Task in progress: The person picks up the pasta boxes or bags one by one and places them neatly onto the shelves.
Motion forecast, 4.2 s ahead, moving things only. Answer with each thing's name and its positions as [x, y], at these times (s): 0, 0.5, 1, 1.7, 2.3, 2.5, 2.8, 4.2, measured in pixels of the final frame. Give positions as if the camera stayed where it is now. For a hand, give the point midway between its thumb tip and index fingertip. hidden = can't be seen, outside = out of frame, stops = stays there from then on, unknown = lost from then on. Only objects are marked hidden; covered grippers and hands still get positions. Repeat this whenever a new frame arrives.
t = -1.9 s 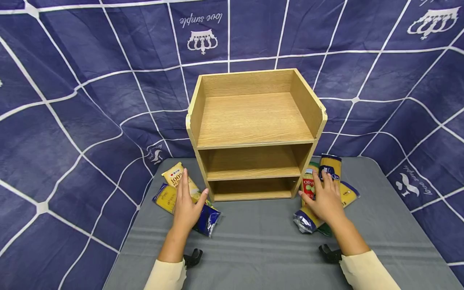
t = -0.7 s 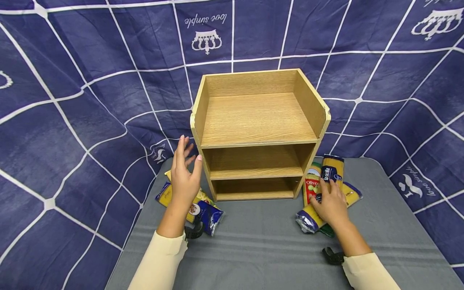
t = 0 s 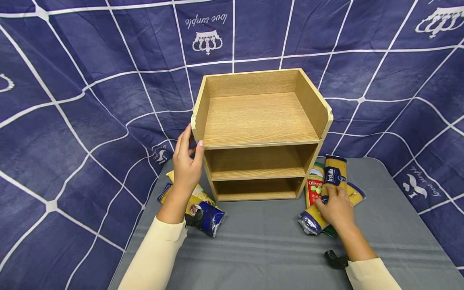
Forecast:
La Sicilia spaghetti bag with navy ends and round logo: [336, 180] [338, 181] [338, 182] [339, 184] [340, 188] [341, 189] [342, 191] hidden
right hand: [323, 196] [331, 198] [340, 194] [343, 204] [343, 204] [346, 206] [350, 209] unknown

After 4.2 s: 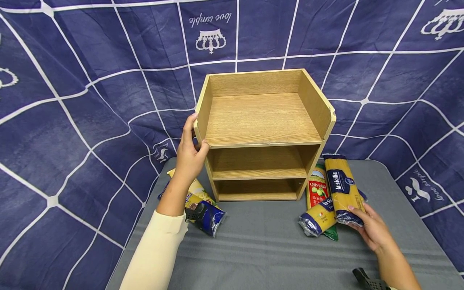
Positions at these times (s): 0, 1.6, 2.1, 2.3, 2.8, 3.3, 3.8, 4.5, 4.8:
La Sicilia spaghetti bag with navy ends and round logo: hidden hidden [350, 168] [350, 166] [351, 160] [353, 153] [354, 147] [356, 133] [355, 128]

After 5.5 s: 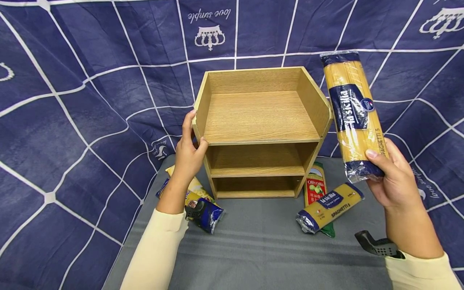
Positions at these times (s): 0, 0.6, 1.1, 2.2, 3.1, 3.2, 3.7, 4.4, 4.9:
La Sicilia spaghetti bag with navy ends and round logo: [355, 115] [334, 115] [317, 120] [303, 130] [300, 130] [301, 131] [302, 131] [300, 126] [298, 121]
right hand: [369, 145] [351, 143] [336, 146] [317, 146] [322, 147] [325, 146] [319, 156] [306, 157] [303, 150]

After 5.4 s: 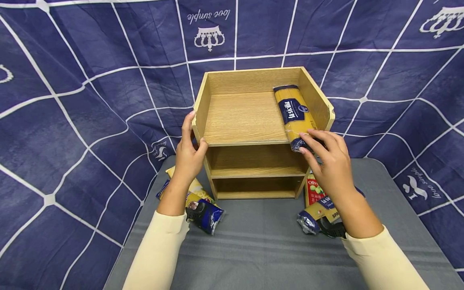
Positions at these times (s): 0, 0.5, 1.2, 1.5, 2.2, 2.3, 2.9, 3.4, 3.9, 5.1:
La Sicilia spaghetti bag with blue ends and bold lettering: [329, 209] [329, 209] [329, 209] [329, 209] [329, 209] [329, 209] [329, 209] [330, 207] [331, 206] [337, 200]
right hand: [302, 142] [309, 142] [326, 162] [328, 169] [333, 194] [334, 198] [342, 215] [341, 218] [343, 213] [338, 206]

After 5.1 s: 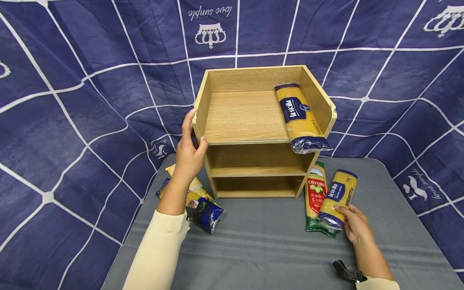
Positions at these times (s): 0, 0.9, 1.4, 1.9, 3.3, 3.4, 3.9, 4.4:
La Sicilia spaghetti bag with blue ends and bold lettering: [338, 200] [341, 201] [344, 200] [347, 195] [350, 179] [349, 177] [351, 170] [353, 161]
right hand: [338, 206] [346, 205] [349, 205] [352, 201] [357, 183] [357, 182] [359, 174] [361, 164]

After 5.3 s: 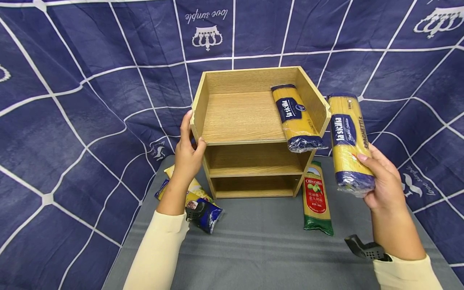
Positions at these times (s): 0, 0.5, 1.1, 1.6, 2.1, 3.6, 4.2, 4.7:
La Sicilia spaghetti bag with blue ends and bold lettering: [349, 143] [351, 137] [353, 129] [347, 125] [323, 127] [285, 127] [274, 129] [268, 125]
right hand: [361, 147] [363, 141] [366, 133] [360, 129] [338, 131] [287, 124] [273, 126] [269, 121]

